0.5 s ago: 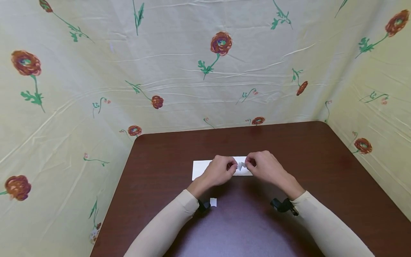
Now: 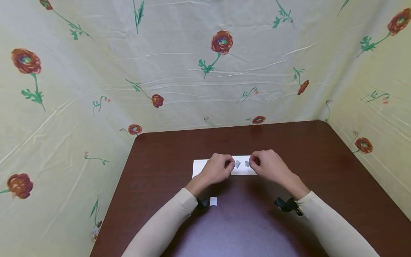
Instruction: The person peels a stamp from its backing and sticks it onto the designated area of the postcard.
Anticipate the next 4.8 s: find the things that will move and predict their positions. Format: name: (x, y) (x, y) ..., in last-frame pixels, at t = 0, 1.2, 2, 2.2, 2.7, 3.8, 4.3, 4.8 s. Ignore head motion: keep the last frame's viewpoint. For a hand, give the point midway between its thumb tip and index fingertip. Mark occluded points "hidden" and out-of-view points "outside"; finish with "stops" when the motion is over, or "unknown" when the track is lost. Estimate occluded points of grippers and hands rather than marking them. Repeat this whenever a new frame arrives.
green postage stamp: (238, 163) (239, 165) (239, 167) (240, 168) (239, 169) (241, 168) (243, 163) (249, 154)
small white stamp backing paper: (247, 163) (242, 194) stops
left hand: (228, 164) (228, 165) (230, 167) (231, 167) (232, 167) (231, 167) (233, 162) (240, 154)
right hand: (244, 163) (239, 187) (236, 171) (236, 170) (235, 170) (239, 167) (240, 162) (246, 153)

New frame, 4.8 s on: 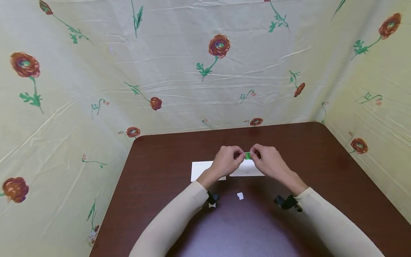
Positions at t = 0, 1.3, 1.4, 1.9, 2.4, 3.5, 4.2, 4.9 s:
green postage stamp: (247, 156) (257, 154) (258, 155) (258, 159) (258, 160) stops
left hand: (238, 156) (247, 154) (247, 155) (248, 158) stops
right hand: (244, 155) (254, 153) (254, 154) (255, 157) (255, 158) stops

